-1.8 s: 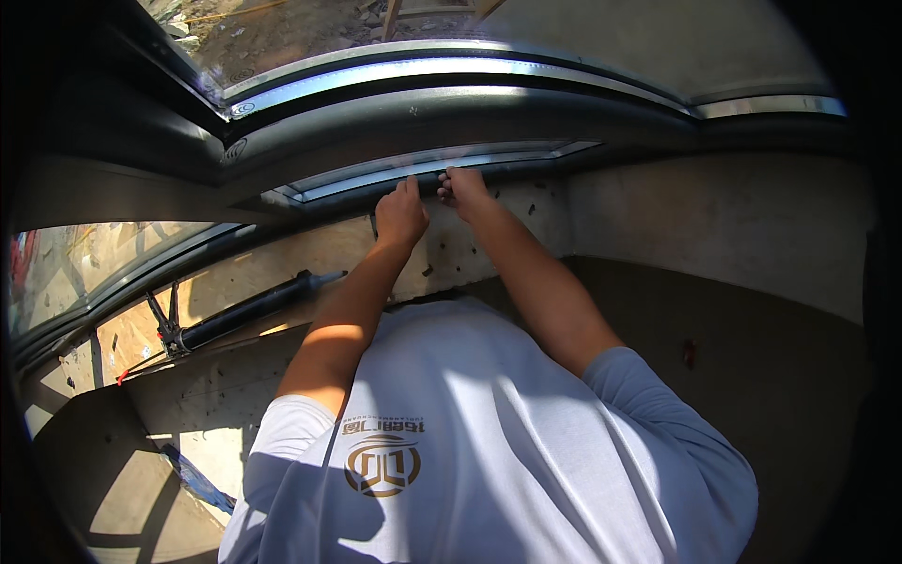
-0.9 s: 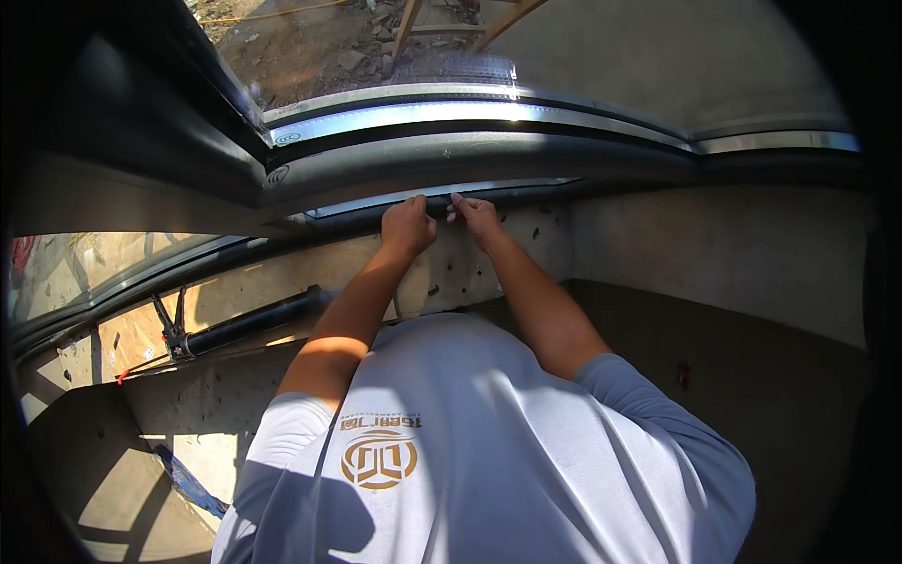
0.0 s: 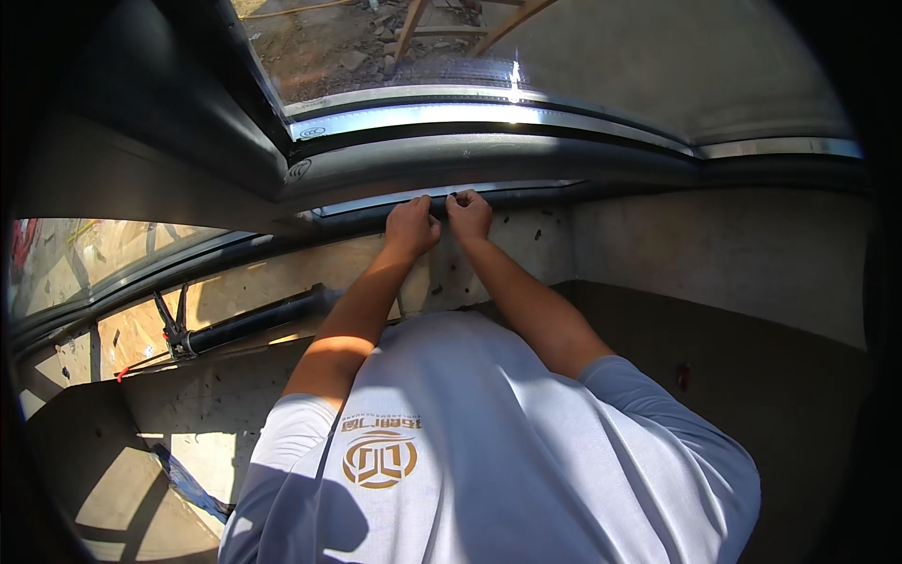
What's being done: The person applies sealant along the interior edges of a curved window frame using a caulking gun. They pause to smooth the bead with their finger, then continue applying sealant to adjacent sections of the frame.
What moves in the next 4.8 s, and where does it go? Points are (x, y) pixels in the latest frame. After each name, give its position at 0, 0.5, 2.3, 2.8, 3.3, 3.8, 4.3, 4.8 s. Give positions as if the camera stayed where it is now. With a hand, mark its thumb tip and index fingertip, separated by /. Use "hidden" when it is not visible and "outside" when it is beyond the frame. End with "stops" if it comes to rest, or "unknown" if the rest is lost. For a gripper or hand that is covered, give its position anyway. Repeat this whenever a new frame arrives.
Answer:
small black spacer block: (452, 196) (453, 200) (440, 205) (446, 231) (451, 245) (464, 250) (456, 256) hidden
left hand: (430, 219)/(426, 210) (431, 220)/(426, 210) (448, 215)/(445, 199) (435, 237)/(443, 220) (454, 184)/(441, 164) (451, 174)/(444, 160) (442, 188)/(439, 163) (417, 214)/(404, 160)
right hand: (450, 197)/(456, 198) (459, 195)/(454, 196) (445, 198)/(433, 209) (446, 235)/(442, 242) (452, 252)/(449, 260) (466, 257)/(464, 265) (457, 266)/(461, 265) (436, 298)/(431, 293)

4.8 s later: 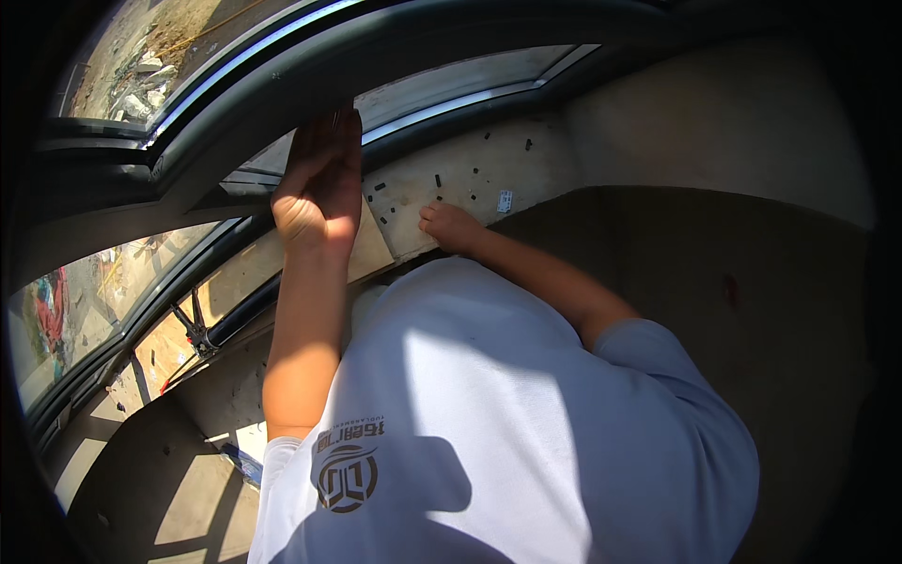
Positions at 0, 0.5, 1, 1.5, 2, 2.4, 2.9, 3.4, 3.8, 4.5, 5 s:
small black spacer block: hidden hidden (538, 122) (512, 123) (456, 141) (424, 99) hidden hidden hidden hidden hidden
left hand: (331, 153)/(314, 106) (352, 149)/(315, 95) (345, 174)/(314, 116) (406, 191)/(409, 165) (430, 148)/(428, 140) (392, 115)/(385, 101) (353, 123)/(346, 84) (352, 125)/(348, 80) (340, 109)/(343, 79) (383, 139)/(364, 74) (374, 134)/(362, 74)
right hand: (436, 235)/(429, 230) (459, 205)/(458, 197) (533, 128)/(535, 117) (509, 136)/(513, 127) (439, 154)/(443, 143) (413, 115)/(404, 120) (398, 76)/(385, 78) (391, 71)/(379, 93) (390, 73)/(380, 96) (402, 74)/(383, 87) (392, 68)/(375, 88)

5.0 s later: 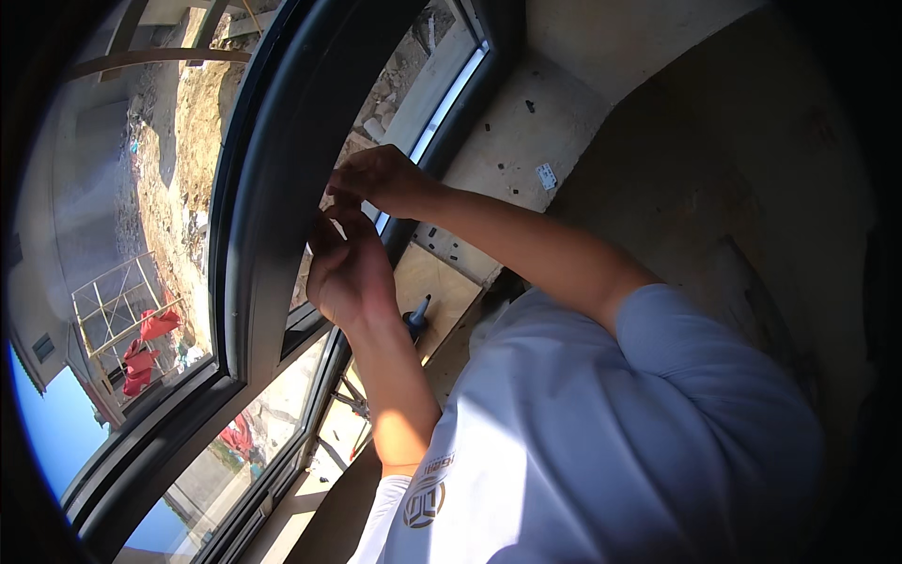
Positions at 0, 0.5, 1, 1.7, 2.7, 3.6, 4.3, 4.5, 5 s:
left hand: (343, 255)/(305, 213) (340, 258)/(301, 215) (340, 264)/(304, 216) (350, 250)/(316, 197) (376, 218)/(333, 170) (442, 276)/(439, 258) (449, 331)/(443, 317) (450, 326)/(444, 311) (452, 333)/(446, 318)
right hand: (328, 180)/(336, 197) (317, 185)/(333, 204) (321, 187)/(332, 204) (333, 189)/(336, 177) (327, 195)/(334, 169) (484, 189)/(488, 182) (484, 151)/(460, 122) (481, 114)/(470, 75) (467, 132)/(463, 93)

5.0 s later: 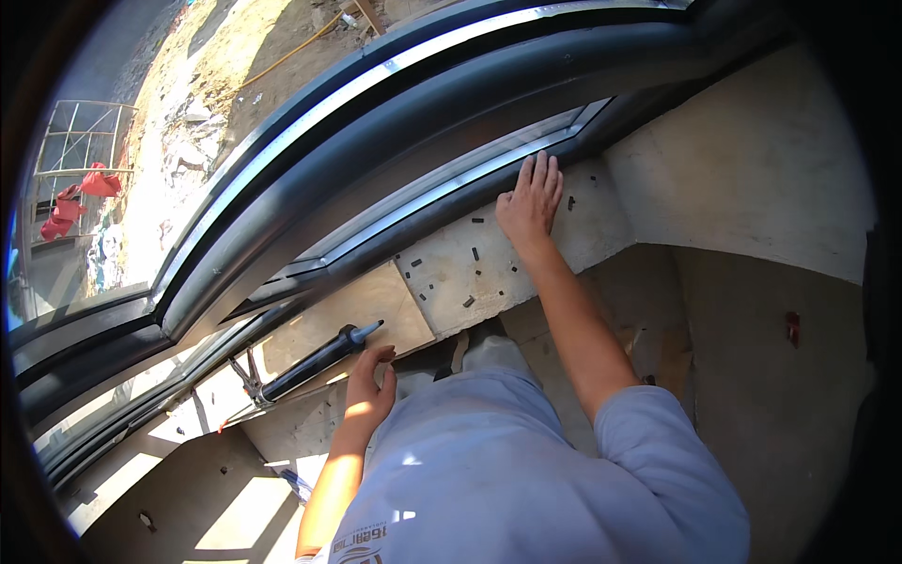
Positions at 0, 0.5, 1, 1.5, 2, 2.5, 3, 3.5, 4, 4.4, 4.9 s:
black caulking gun: (302, 371) (302, 371) (302, 371) (302, 371) (311, 364) (312, 380) (228, 473) (324, 543) (506, 520) (541, 510) (560, 436)
left hand: (390, 369)/(392, 351) (370, 397)/(371, 381) (338, 415)/(342, 403) (322, 414)/(324, 402) (309, 384)/(294, 360) (314, 390)/(307, 371) (261, 476)/(247, 479) (295, 563)/(285, 541) (481, 524)/(487, 511) (541, 518)/(533, 494) (496, 509)/(489, 461)
right hand: (505, 191)/(526, 156) (462, 201)/(489, 169) (355, 295)/(351, 274) (347, 286)/(344, 276) (462, 322)/(463, 324) (509, 393)/(511, 397) (499, 417)/(504, 415) (501, 451)/(500, 421) (613, 433)/(647, 404) (628, 445)/(645, 426) (613, 460)/(607, 433)

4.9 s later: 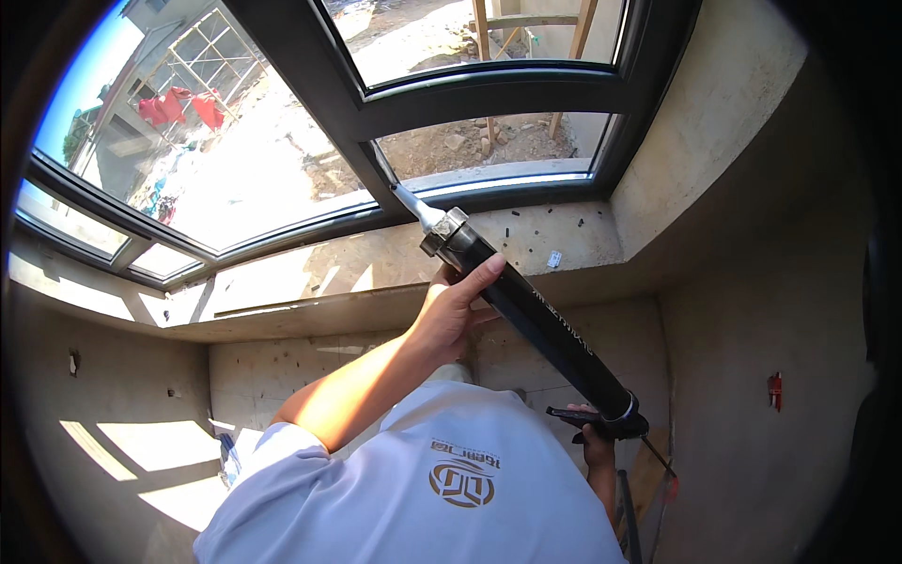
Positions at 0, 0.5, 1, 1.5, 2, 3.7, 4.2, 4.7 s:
black caulking gun: (543, 327) (489, 251) (471, 204) (460, 195) (462, 196) (481, 235) (483, 240) (489, 245)
left hand: (493, 260)/(491, 262) (448, 204)/(453, 219) (434, 166)/(447, 178) (424, 158)/(439, 168) (427, 159)/(441, 168) (447, 203)/(453, 216) (449, 211)/(457, 223) (450, 216)/(455, 225)
right hand: (584, 427)/(580, 406) (569, 392)/(559, 372) (572, 326)/(553, 318) (559, 305)/(540, 308) (575, 305)/(543, 312) (588, 324)/(564, 341) (585, 324)/(565, 343) (580, 327)/(567, 342)

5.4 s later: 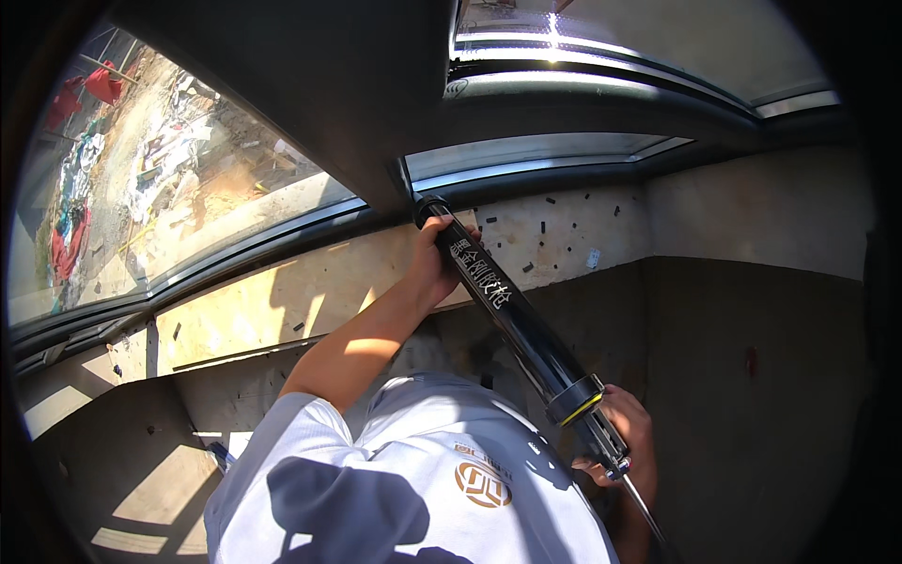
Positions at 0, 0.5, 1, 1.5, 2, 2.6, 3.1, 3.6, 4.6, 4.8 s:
black caulking gun: (510, 317) (509, 323) (559, 307) (621, 290) (662, 278) (671, 279) (635, 283) (620, 290) (501, 317) (478, 298)
left hand: (443, 216)/(466, 227) (460, 215)/(480, 229) (514, 206)/(525, 218) (576, 196)/(580, 208) (620, 193)/(617, 199) (635, 197)/(630, 206) (632, 207)/(618, 212) (633, 221)/(620, 221) (511, 264)/(499, 247) (488, 246)/(478, 224)
right hand: (562, 467)/(589, 409) (540, 481)/(583, 438) (586, 456)/(625, 432) (647, 430)/(675, 413) (698, 397)/(703, 390) (722, 416)/(680, 367) (622, 391)/(612, 366) (591, 387)/(574, 361) (516, 422)/(509, 400) (500, 405)/(487, 383)

